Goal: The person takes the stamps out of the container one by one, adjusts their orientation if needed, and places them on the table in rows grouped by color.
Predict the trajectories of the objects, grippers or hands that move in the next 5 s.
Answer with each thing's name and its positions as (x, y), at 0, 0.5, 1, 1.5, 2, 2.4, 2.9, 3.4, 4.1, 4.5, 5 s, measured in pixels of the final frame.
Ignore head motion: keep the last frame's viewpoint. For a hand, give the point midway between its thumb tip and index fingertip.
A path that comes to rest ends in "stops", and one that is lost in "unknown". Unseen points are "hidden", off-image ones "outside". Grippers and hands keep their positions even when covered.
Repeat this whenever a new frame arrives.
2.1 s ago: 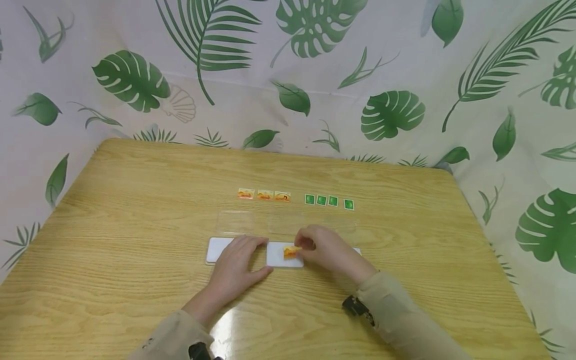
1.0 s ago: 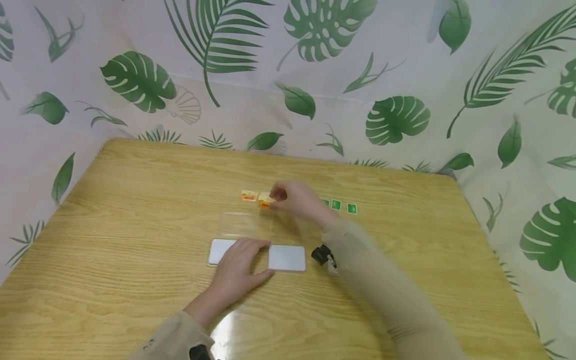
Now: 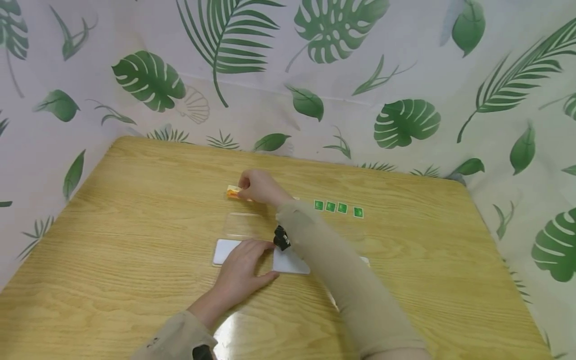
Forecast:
left hand: (286, 253) (286, 252) (286, 252) (286, 252) (286, 252) (287, 252) (286, 252) (287, 252) (291, 249) (315, 249) (339, 251)
right hand: (253, 191) (252, 193) (253, 193) (253, 194) (252, 192) (257, 193) (284, 199) (327, 214) (351, 239) (354, 245) (355, 251)

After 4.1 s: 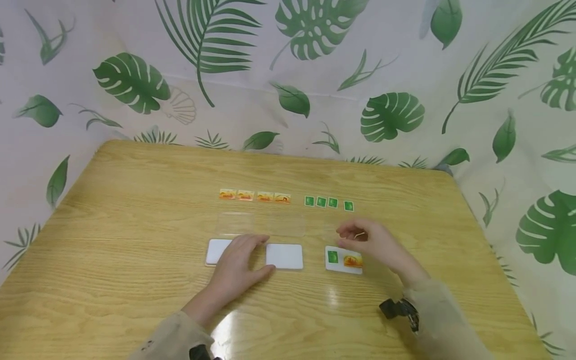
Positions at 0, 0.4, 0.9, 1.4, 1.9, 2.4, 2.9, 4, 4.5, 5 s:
green stamp: (333, 257) (333, 257) (333, 257) (333, 257) (333, 256) (333, 256) (336, 256) (360, 207) stops
left hand: (282, 246) (306, 245) (330, 246) (336, 247) stops
right hand: (342, 233) (345, 239) (346, 245) (342, 248) (342, 250) (341, 251) (343, 251) (366, 206) stops

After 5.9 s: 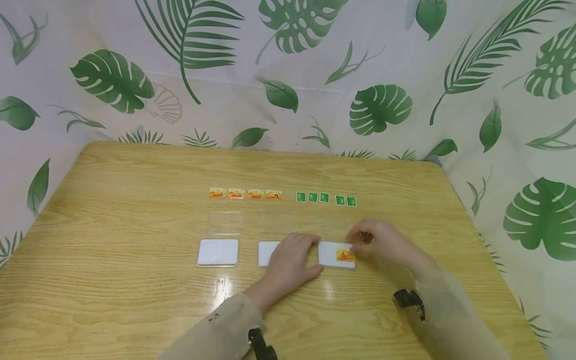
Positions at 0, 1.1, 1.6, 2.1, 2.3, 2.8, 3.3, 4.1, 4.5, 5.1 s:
yellow-orange stamp: (346, 256) (345, 254) (331, 231) (297, 201) (289, 193) (283, 194) (287, 195) stops
right hand: (352, 239) (351, 247) (338, 226) (308, 199) (300, 193) (295, 192) (299, 193) (299, 194) (307, 190) (311, 195)

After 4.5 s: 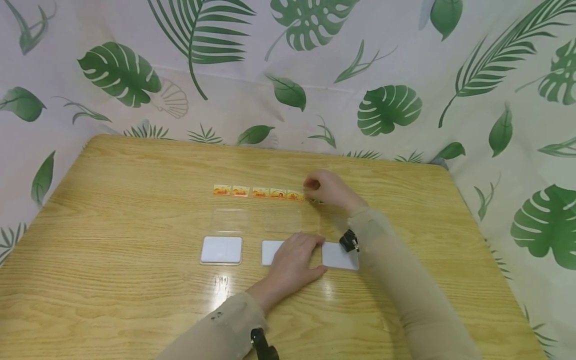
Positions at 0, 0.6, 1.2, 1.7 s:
right hand: (312, 190) (316, 194) (316, 194) (337, 190)

